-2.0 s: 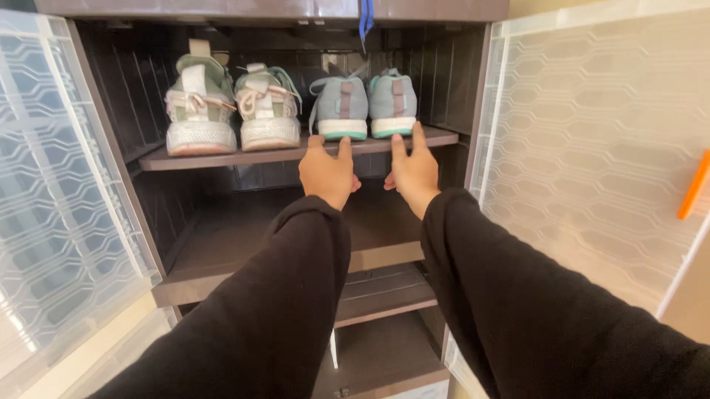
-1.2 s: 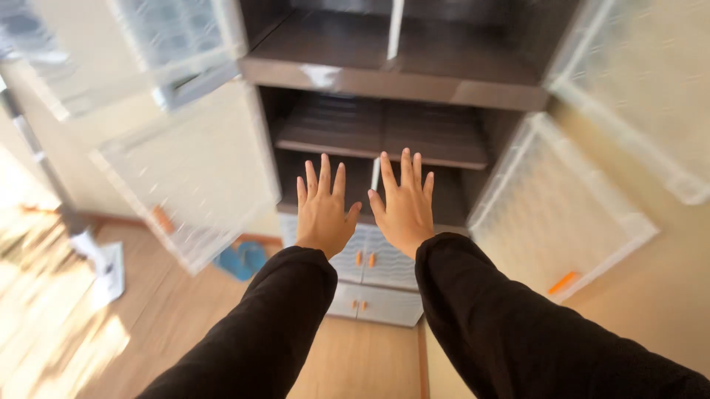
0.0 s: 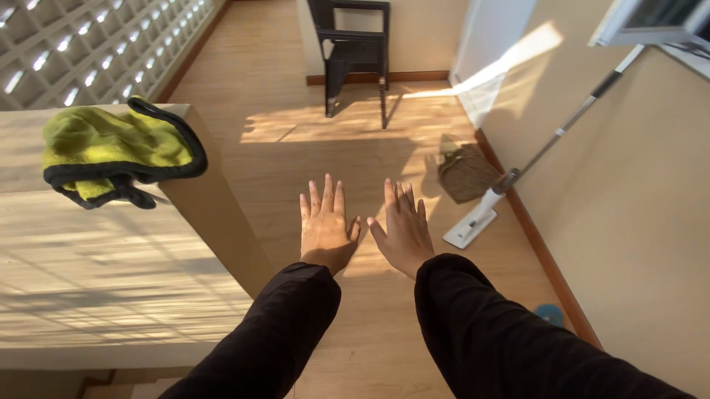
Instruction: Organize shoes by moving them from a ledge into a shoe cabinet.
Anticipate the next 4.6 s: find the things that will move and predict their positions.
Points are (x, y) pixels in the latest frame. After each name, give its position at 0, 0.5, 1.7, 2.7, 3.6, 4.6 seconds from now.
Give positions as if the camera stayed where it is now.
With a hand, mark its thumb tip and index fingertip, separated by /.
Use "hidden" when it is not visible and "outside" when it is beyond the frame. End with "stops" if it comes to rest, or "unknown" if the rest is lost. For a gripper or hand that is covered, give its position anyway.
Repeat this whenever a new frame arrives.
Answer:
left hand: (358, 218)/(336, 181) (331, 141)/(305, 113) (223, 78)/(191, 65) (144, 42)/(112, 34) outside outside
right hand: (370, 221)/(391, 181) (341, 128)/(349, 95) (228, 64)/(225, 41) (149, 29)/(137, 8) outside outside

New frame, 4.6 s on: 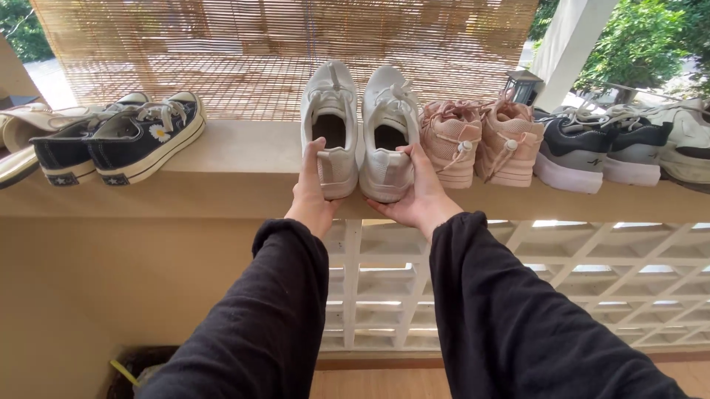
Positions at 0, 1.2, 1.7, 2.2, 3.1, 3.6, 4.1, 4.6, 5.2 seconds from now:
white sneaker: (331, 131) outside hidden hidden hidden hidden hidden hidden hidden
white sneaker: (389, 133) outside hidden hidden hidden hidden hidden hidden hidden
left hand: (317, 141)/(326, 157) outside unknown
right hand: (405, 145)/(383, 157) outside unknown

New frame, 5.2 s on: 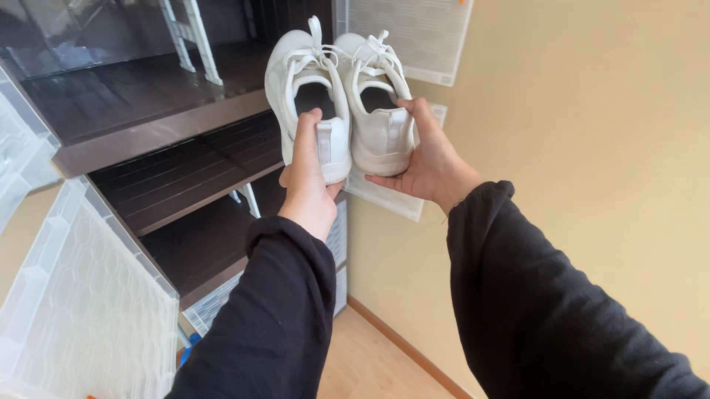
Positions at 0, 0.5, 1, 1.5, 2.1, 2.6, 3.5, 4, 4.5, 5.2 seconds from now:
white sneaker: (308, 105) (358, 47) (365, 41) (326, 27) (323, 31) (309, 40) (332, 44) (332, 44) hidden hidden
white sneaker: (376, 104) (376, 53) (359, 48) (337, 33) (332, 39) (326, 44) (315, 43) (315, 43) hidden hidden
left hand: (315, 112)/(325, 132) (364, 41)/(351, 65) (361, 20)/(354, 33) (320, 16)/(314, 33) (323, 37)/(295, 65) (326, 69)/(276, 41) (340, 79)/(309, 54) (402, 231)/(374, 213) outside unknown
right hand: (404, 98)/(383, 124) (421, 33)/(386, 72) (411, 14)/(379, 54) (384, 6)/(356, 37) (370, 25)/(367, 65) (351, 69)/(366, 75) (360, 64)/(360, 56) (395, 219)/(379, 187) outside/(416, 385) outside

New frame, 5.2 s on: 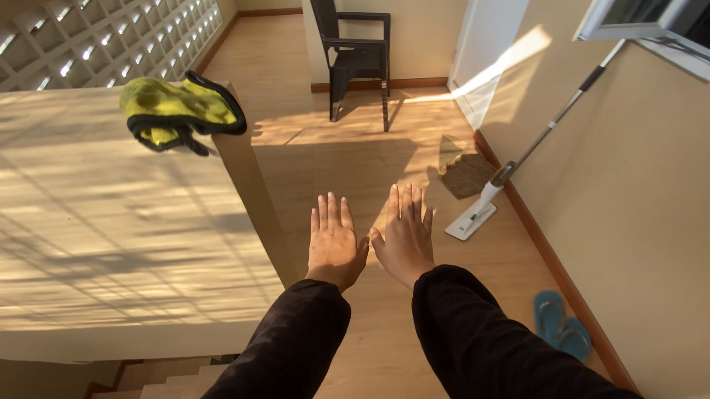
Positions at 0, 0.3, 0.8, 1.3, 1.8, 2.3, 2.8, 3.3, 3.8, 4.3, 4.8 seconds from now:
left hand: (367, 239)/(341, 200) (361, 175)/(335, 146) (345, 109)/(315, 91) (277, 83)/(246, 70) (233, 68)/(201, 56) (198, 44)/(165, 33) (157, 26)/(127, 18) outside outside outside outside
right hand: (373, 230)/(398, 187) (365, 171)/(382, 133) (354, 100)/(358, 68) (293, 78)/(290, 48) (249, 60)/(242, 33) (210, 34)/(201, 7) (169, 20)/outside outside outside outside outside

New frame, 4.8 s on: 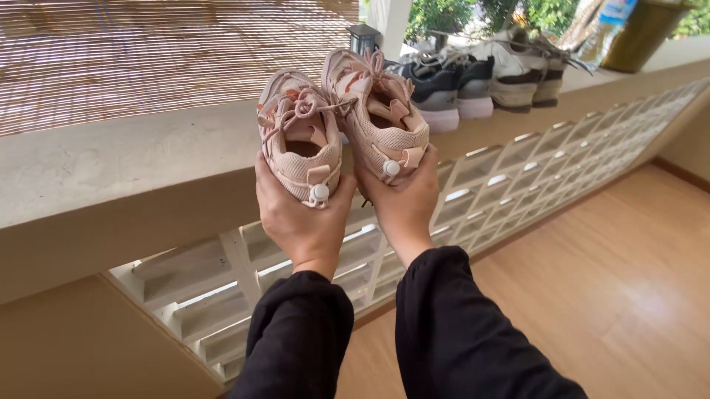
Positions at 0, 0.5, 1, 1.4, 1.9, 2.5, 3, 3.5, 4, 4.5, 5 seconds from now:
pink sneaker: (300, 139) (368, 256) hidden hidden hidden hidden hidden hidden hidden hidden hidden
pink sneaker: (375, 114) (493, 306) hidden hidden hidden hidden hidden hidden hidden hidden hidden
left hand: (347, 174)/(259, 148) (405, 295)/(319, 229) outside unknown
right hand: (360, 163)/(399, 139) (430, 287)/(492, 277) unknown

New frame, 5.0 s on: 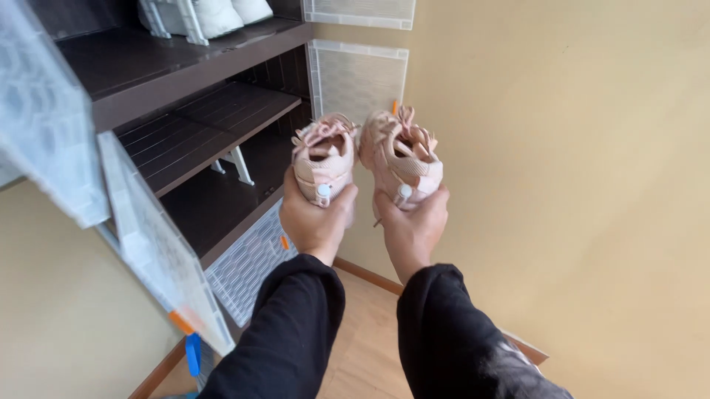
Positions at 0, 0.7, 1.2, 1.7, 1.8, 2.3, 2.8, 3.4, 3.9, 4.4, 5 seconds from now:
pink sneaker: (324, 160) (329, 65) (348, 14) outside outside outside outside outside outside stops
pink sneaker: (402, 158) (365, 61) (338, 16) outside outside outside outside outside outside stops
translucent cabinet door with orange handle: (42, 111) (42, 111) (42, 111) (42, 111) (42, 111) (42, 111) (42, 111) (42, 111) (42, 111) (42, 111) outside
left hand: (349, 182)/(308, 159) (336, 96)/(282, 83) (324, 51)/(273, 37) (266, 21)/(217, 13) (256, 22)/(205, 12) (212, 15)/(156, 17) (189, 14)/(126, 13) (176, 19)/(110, 25) (198, 49)/(166, 37) (219, 45)/(205, 33) (188, 70)/(163, 60)
right hand: (383, 191)/(423, 183) (354, 99)/(381, 82) (330, 55)/(351, 36) (265, 29)/(289, 14) (258, 27)/(279, 12) (214, 21)/(243, 11) (194, 20)/(228, 6) (192, 24)/(217, 8) (212, 43)/(211, 12) (234, 49)/(224, 16) (243, 31)/outside

